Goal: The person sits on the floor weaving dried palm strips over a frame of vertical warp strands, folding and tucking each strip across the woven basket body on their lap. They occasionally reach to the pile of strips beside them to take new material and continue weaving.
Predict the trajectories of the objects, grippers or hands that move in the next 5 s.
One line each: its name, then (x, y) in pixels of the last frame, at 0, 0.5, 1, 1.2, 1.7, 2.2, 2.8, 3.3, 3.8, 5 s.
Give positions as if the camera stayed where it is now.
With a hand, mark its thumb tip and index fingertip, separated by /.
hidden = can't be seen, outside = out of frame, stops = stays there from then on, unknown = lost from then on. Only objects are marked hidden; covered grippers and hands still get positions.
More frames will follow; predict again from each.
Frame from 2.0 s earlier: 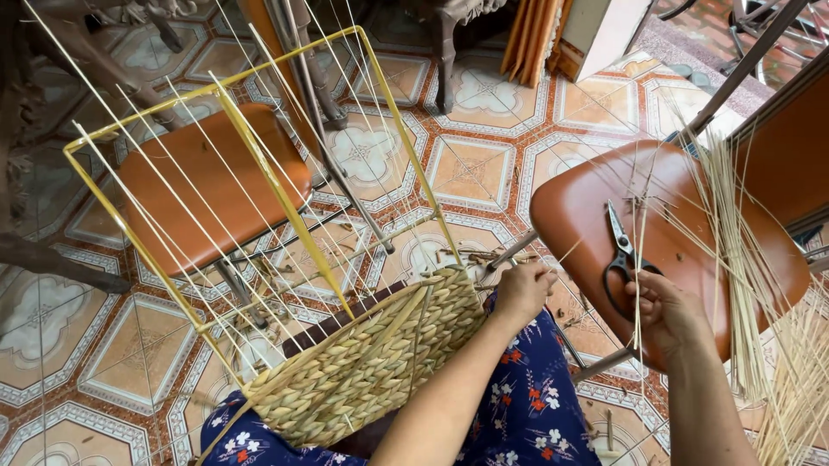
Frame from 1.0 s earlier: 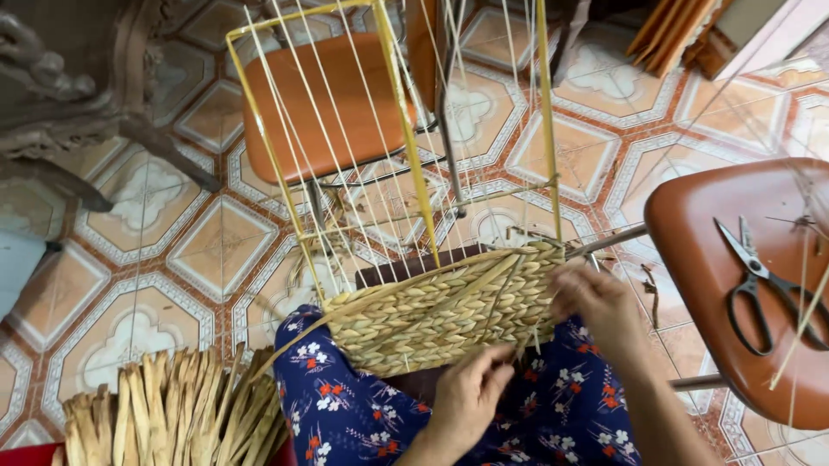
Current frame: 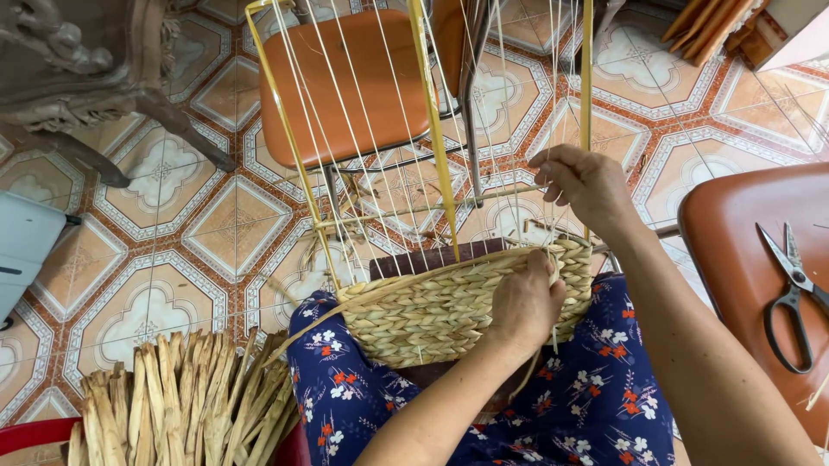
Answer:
thin pale warp stick: (554, 214) (552, 220) (552, 192) (552, 192) (552, 192) (552, 192) (552, 192) (552, 192) (552, 192) hidden
dried palm strip: (389, 287) (388, 288) (383, 291) (376, 291) (454, 191) (367, 311) (353, 327) (392, 178) (316, 225) (478, 143)
dried palm strip: (528, 369) (544, 373) (521, 257) (512, 253) (309, 331) (412, 94) (458, 193) (496, 278) (504, 289) (328, 371)
left hand: (557, 281)/(545, 272) (569, 280)/(554, 276) (514, 265)/(517, 250) (499, 261)/(504, 251) (510, 239)/(514, 239) (504, 258)/(504, 244) (483, 268)/(492, 245) (498, 249)/(499, 241) (492, 252)/(484, 229) (488, 246)/(483, 236)
right hand: (546, 167)/(535, 166) (557, 183)/(544, 182) (570, 220)/(556, 209) (519, 259)/(519, 242) (532, 241)/(530, 234) (522, 251)/(518, 239) (530, 239)/(523, 229) (512, 241)/(514, 237) (508, 248)/(500, 241) (502, 243)/(500, 238)

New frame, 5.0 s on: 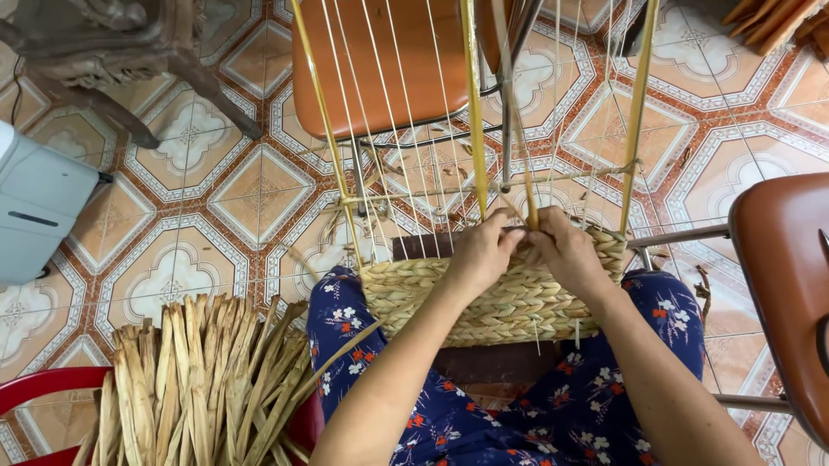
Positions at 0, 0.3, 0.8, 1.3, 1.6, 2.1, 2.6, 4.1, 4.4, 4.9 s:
dried palm strip: (516, 129) (481, 218) (512, 259) (385, 346) (410, 254) (409, 167) (352, 284) (502, 351) (500, 353) (456, 400)
dried palm strip: (347, 349) (588, 343) (489, 341) (399, 339) (349, 338) hidden hidden (472, 228) (463, 262) hidden
left hand: (518, 237)/(512, 227) (538, 262)/(541, 249) (511, 271)/(497, 248) (491, 264)/(487, 247) (485, 245)/(487, 236) (499, 241)/(498, 221) (498, 255)/(491, 231) (492, 224)/(483, 216) (429, 252)/(439, 252) (483, 286)/(479, 261)
right hand: (533, 234)/(531, 230) (526, 236)/(523, 235) (519, 235)/(522, 232) (522, 241)/(512, 225) (512, 259)/(506, 242) (519, 238)/(521, 233) (509, 246)/(502, 235) (499, 238)/(498, 242) (502, 239)/(494, 224) (533, 231)/(523, 220)

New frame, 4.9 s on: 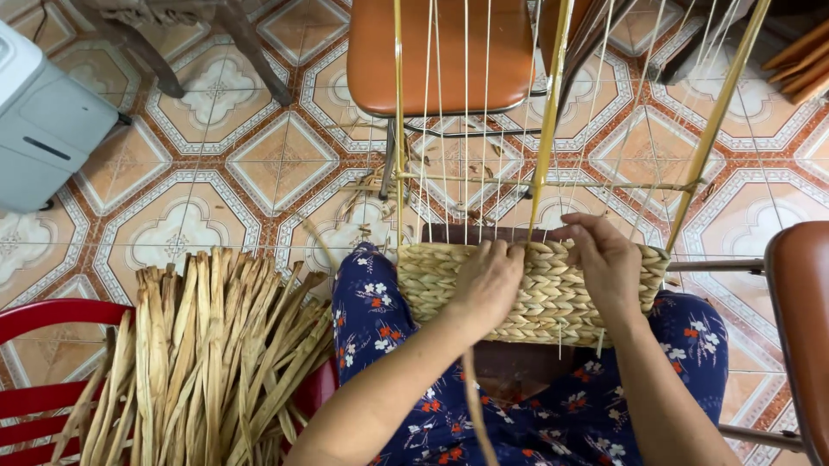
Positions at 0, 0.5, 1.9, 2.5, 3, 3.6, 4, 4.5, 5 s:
dried palm strip: (471, 388) hidden (386, 236) (508, 212) (380, 274) (395, 271) stops
dried palm strip: hidden hidden hidden (383, 222) (482, 248) hidden hidden hidden hidden
long dried palm strip: hidden hidden hidden hidden hidden hidden (269, 328) (120, 230) (224, 263)
left hand: (511, 281)/(510, 257) (522, 262)/(516, 244) (482, 255)/(483, 251) (505, 241)/(502, 238) (469, 253)/(455, 257) (301, 269)/(303, 268) (301, 267)/(299, 273) outside/(10, 126) (312, 172)/(256, 91)
right hand: (572, 234)/(563, 223) (519, 250)/(520, 244) (524, 247)/(518, 236) (514, 243)/(513, 233) (498, 244)/(505, 236) (538, 268)/(531, 263) (542, 277)/(535, 271) stops

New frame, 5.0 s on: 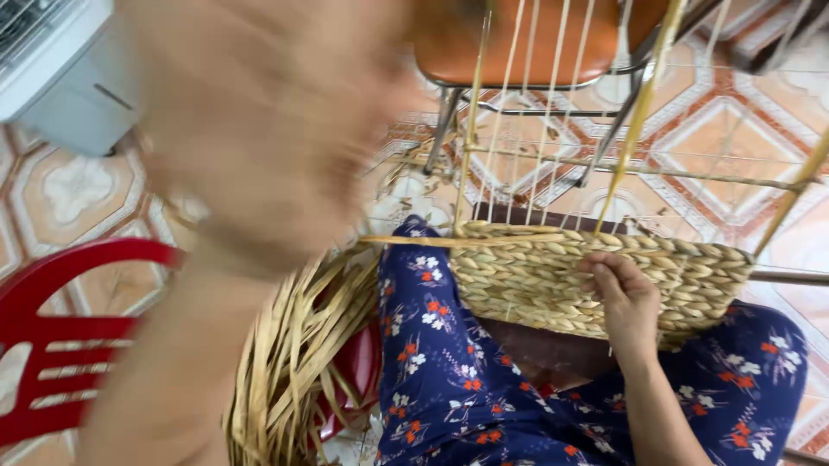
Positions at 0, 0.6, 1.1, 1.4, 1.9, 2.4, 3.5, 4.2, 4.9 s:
dried palm strip: (453, 242) (424, 225) (426, 256) (459, 228) (413, 260) (525, 177) (425, 215) (420, 244) (413, 279)
long dried palm strip: (281, 220) (358, 257) (348, 236) (361, 245) (349, 261) (341, 294) (364, 302) (340, 238) (643, 310)
left hand: (426, 122)/(393, 20) (554, 233)/(549, 230) (555, 238)/(546, 232) (555, 240)/(546, 233) (521, 239)/(528, 232) (540, 221)/(535, 219) (511, 241)/(518, 226) (516, 233)/(523, 219) (515, 202)/(533, 201)
right hand: (598, 264)/(589, 256) (574, 248)/(579, 245) (570, 262)/(576, 258) (566, 239)/(571, 236) (586, 218)/(581, 222) (549, 224)/(550, 217) (545, 223)/(546, 218) (526, 242)/(528, 231) (530, 218)/(531, 217)

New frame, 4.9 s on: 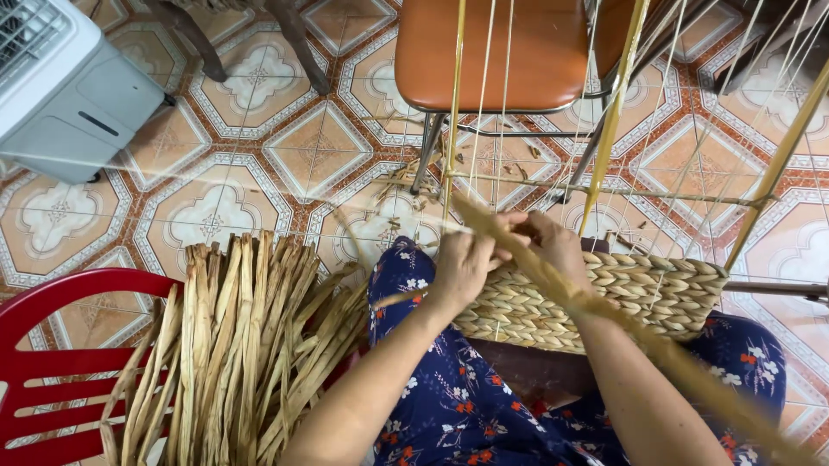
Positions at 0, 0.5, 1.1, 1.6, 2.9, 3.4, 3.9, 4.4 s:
dried palm strip: (399, 299) (394, 314) (456, 239) (505, 178) hidden (393, 264) hidden hidden
long dried palm strip: (622, 324) (329, 323) (303, 361) (326, 357) (352, 194) (568, 100) (307, 185) (314, 293)
left hand: (495, 223)/(513, 221) (484, 251)/(481, 241) (459, 249)/(462, 247) (491, 234)/(491, 225) (479, 242)/(465, 236) (480, 227)/(476, 211) (461, 240)/(450, 214) (445, 257)/(450, 235)
right hand: (512, 236)/(513, 235) (509, 256)/(501, 242) (515, 240)/(510, 228) (505, 237)/(506, 226) (485, 238)/(485, 229) (501, 232)/(502, 227) (483, 241)/(479, 230) (480, 230)/(486, 219)

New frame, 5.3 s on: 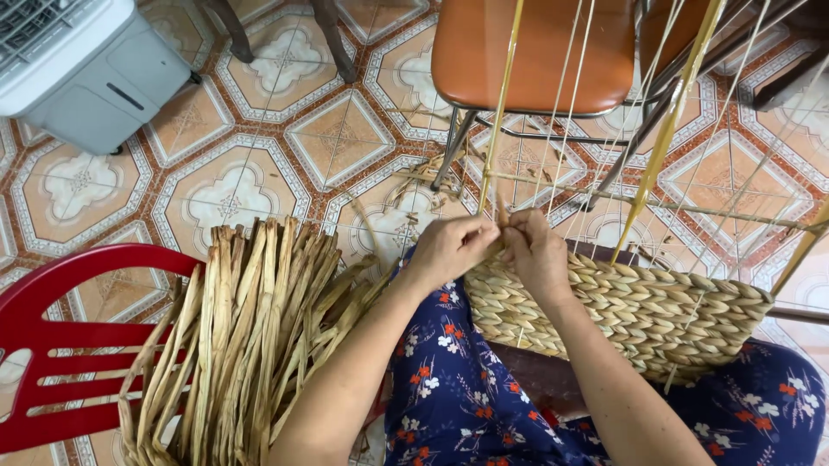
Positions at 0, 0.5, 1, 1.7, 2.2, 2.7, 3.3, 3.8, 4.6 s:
dried palm strip: (501, 207) (469, 240) (469, 240) (460, 259) (454, 272) (449, 268) (449, 268) (473, 289) (441, 238)
long dried palm strip: (376, 291) (436, 294) (338, 286) (406, 110) (414, 121) (590, 179) (438, 228) (387, 212) (360, 232)
left hand: (494, 233)/(491, 230) (452, 237)/(448, 244) (454, 249)/(454, 247) (470, 243)/(470, 239) (478, 209)/(489, 207) (438, 214)/(450, 208) (394, 207)/(402, 207) (443, 317)/(451, 309) (469, 235)/(475, 238)
right hand: (506, 231)/(511, 224) (496, 231)/(504, 225) (486, 240)/(485, 225) (492, 230)/(503, 214) (490, 247)/(492, 220) (538, 244)/(529, 227) (535, 249)/(524, 236) (465, 218)/(449, 213) (453, 213)/(454, 207)

